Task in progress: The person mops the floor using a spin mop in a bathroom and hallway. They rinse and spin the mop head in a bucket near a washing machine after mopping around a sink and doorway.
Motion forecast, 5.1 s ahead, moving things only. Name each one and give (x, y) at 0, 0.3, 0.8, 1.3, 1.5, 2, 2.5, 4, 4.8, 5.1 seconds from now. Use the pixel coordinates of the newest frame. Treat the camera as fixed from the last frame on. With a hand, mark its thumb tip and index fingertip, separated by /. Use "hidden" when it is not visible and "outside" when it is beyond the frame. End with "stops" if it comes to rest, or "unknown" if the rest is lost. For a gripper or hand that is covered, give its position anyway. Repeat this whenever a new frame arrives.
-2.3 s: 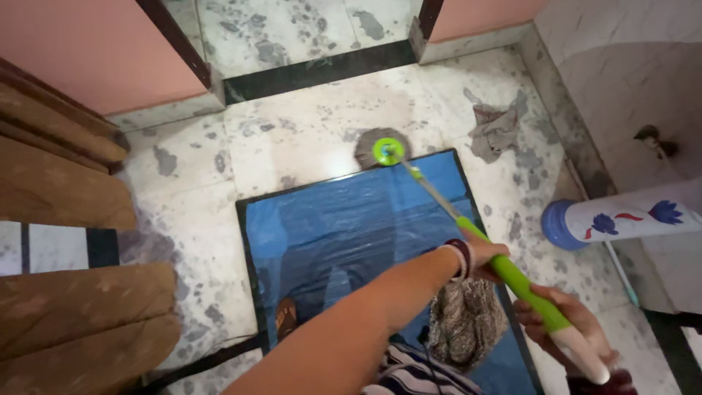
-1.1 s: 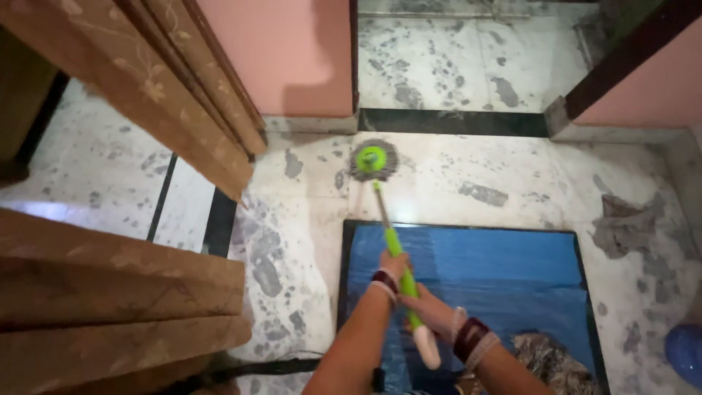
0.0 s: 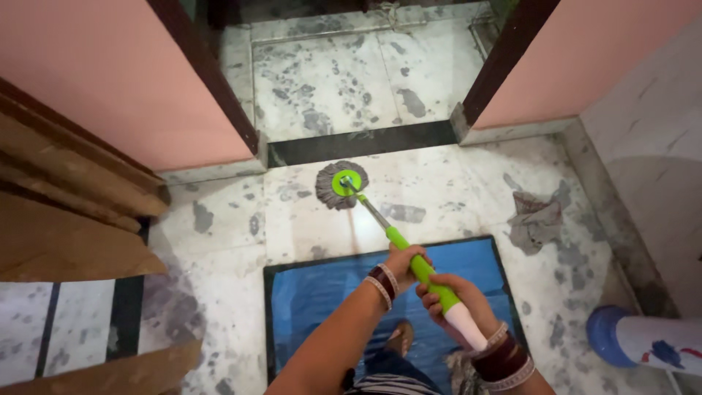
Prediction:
green-handled spin mop: (391, 232) (397, 200) (365, 162) (389, 170) (382, 165) (374, 165) (360, 158) (409, 173) (314, 195) (324, 186)
left hand: (423, 250)/(418, 246) (416, 212)/(414, 213) (375, 173)/(375, 171) (426, 211)/(422, 203) (408, 207)/(405, 199) (399, 206)/(396, 196) (387, 198)/(381, 192) (428, 208)/(432, 203) (331, 227)/(333, 218) (337, 221)/(329, 212)
right hand: (435, 276)/(419, 277) (431, 253)/(427, 225) (355, 190)/(362, 187) (418, 188)/(421, 192) (392, 185)/(395, 188) (384, 191)/(389, 193) (359, 175)/(362, 179) (439, 221)/(436, 232) (322, 257)/(333, 242) (347, 242)/(348, 248)

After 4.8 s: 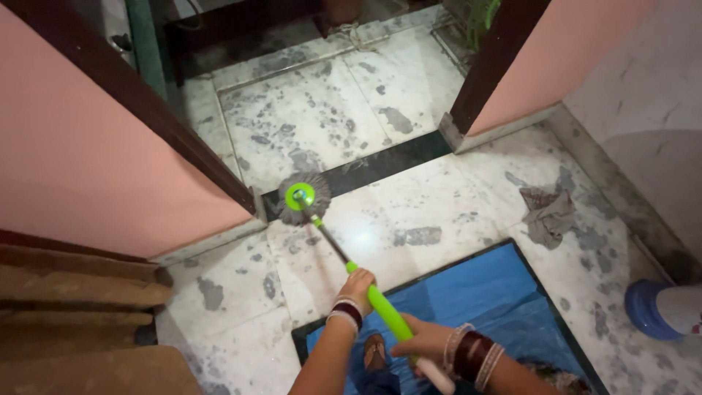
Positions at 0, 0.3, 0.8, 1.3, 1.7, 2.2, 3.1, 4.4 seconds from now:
green-handled spin mop: (352, 268) (366, 261) (440, 224) (539, 217) (587, 255) (508, 305) outside outside
small grey rag: (547, 214) (547, 214) (547, 214) (547, 214) (547, 214) (547, 214) (547, 214) outside
left hand: (373, 292)/(373, 282) (377, 283)/(363, 274) (468, 250)/(442, 244) (563, 253)/(542, 252) (612, 284)/(597, 279) (528, 320)/(524, 329) outside/(395, 386) outside
right hand: (393, 350)/(393, 321) (411, 320)/(413, 325) (506, 270)/(498, 276) (599, 277)/(591, 287) (673, 333)/(651, 335) outside/(555, 392) outside outside

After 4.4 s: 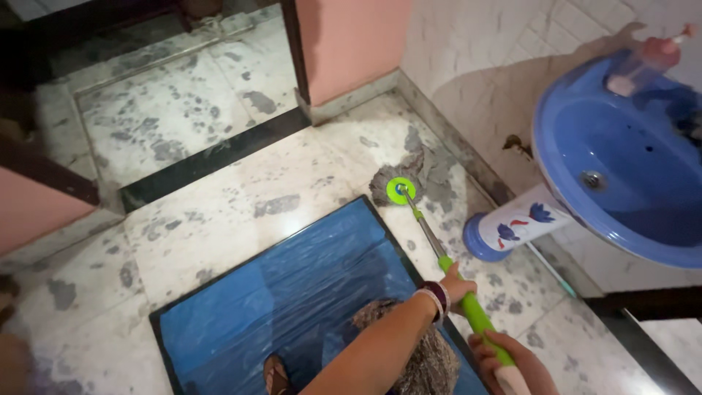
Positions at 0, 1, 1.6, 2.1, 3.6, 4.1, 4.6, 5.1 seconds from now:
green-handled spin mop: (445, 263) (432, 203) (414, 123) (398, 111) (361, 172) (352, 96) (344, 95) (322, 123)
small grey rag: (434, 179) (435, 155) stops
left hand: (474, 289)/(456, 263) (388, 237)/(386, 234) (357, 162)/(360, 161) (355, 151)/(359, 152) (344, 222)/(362, 203) (303, 134)/(311, 129) (287, 136)/(295, 132) (317, 165)/(333, 144)
right hand: (491, 330)/(476, 334) (432, 239)/(431, 247) (414, 154)/(414, 155) (396, 142)/(399, 145) (359, 228)/(371, 219) (345, 130)/(351, 136) (326, 142)/(348, 132) (306, 177)/(333, 159)

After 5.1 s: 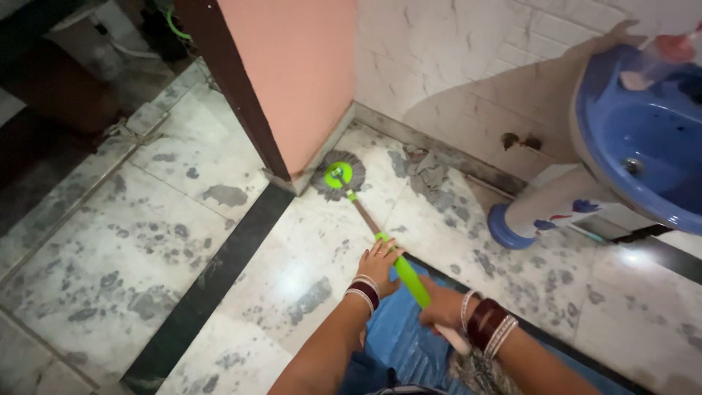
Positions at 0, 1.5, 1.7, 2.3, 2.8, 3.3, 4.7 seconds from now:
green-handled spin mop: (383, 238) (517, 323) (548, 330) (481, 265) (406, 205) (374, 206) outside
small grey rag: (424, 169) (424, 169) (424, 169) (424, 169) (384, 129) (357, 109) (349, 140)
left hand: (398, 282)/(401, 251) (567, 358)/(562, 364) (588, 374)/(582, 378) (494, 285)/(482, 282) (418, 220)/(414, 221) (385, 233)/(373, 225) outside
right hand: (423, 320)/(422, 274) outside outside (479, 328)/(491, 300) (399, 254)/(413, 224) (378, 250)/(388, 240) outside

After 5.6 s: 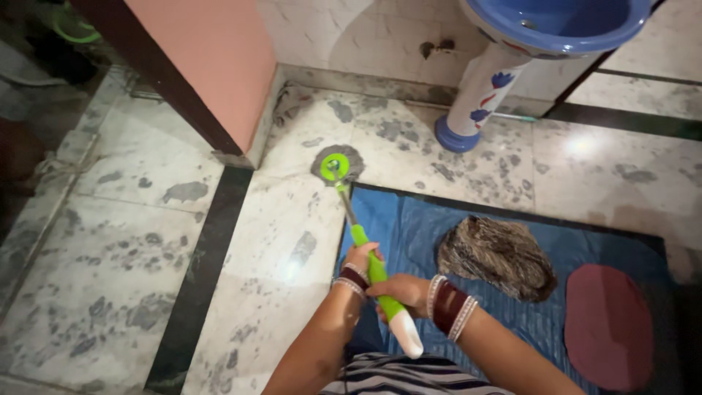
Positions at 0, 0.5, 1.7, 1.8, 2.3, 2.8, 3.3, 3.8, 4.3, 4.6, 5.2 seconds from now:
green-handled spin mop: (358, 232) (335, 221) (413, 143) (420, 145) (434, 146) (439, 160) (489, 226) (642, 250) outside outside outside
left hand: (375, 243)/(374, 250) (362, 230)/(358, 237) (431, 173)/(428, 176) (439, 176)/(435, 179) (443, 179)/(440, 179) (445, 195)/(443, 198) (495, 260)/(489, 265) (636, 255)/(636, 267) outside outside outside
right hand: (368, 291)/(372, 301) (369, 257)/(369, 265) (428, 188)/(420, 192) (435, 190)/(425, 196) (434, 183)/(424, 191) (440, 200)/(435, 201) (504, 280)/(492, 278) outside/(682, 302) outside outside outside

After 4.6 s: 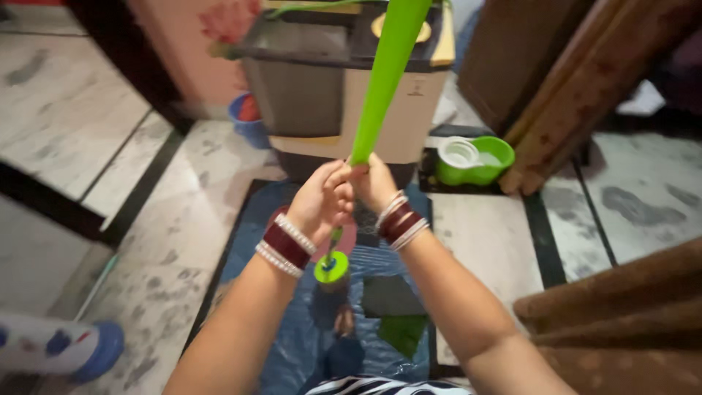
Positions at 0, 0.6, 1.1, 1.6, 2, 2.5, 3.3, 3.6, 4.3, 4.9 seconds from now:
green-handled spin mop: (355, 170) (485, 104) (522, 93) (486, 110) (469, 95) (444, 87) (405, 77) (446, 93) (527, 48) outside
left hand: (336, 162)/(355, 175) (397, 145)/(406, 147) (407, 136)/(414, 137) (403, 124)/(410, 125) (404, 132)/(408, 133) (464, 69)/(443, 54) (424, 61)/(420, 64) (460, 72)/(456, 69) (464, 115)/(456, 117) (505, 90)/(503, 101)
right hand: (343, 163)/(345, 164) (469, 101)/(477, 106) (505, 86)/(510, 95) (469, 110)/(470, 115) (456, 99)/(455, 107) (428, 105)/(429, 109) (401, 105)/(401, 110) (427, 132)/(425, 122) (518, 20)/(519, 35) outside

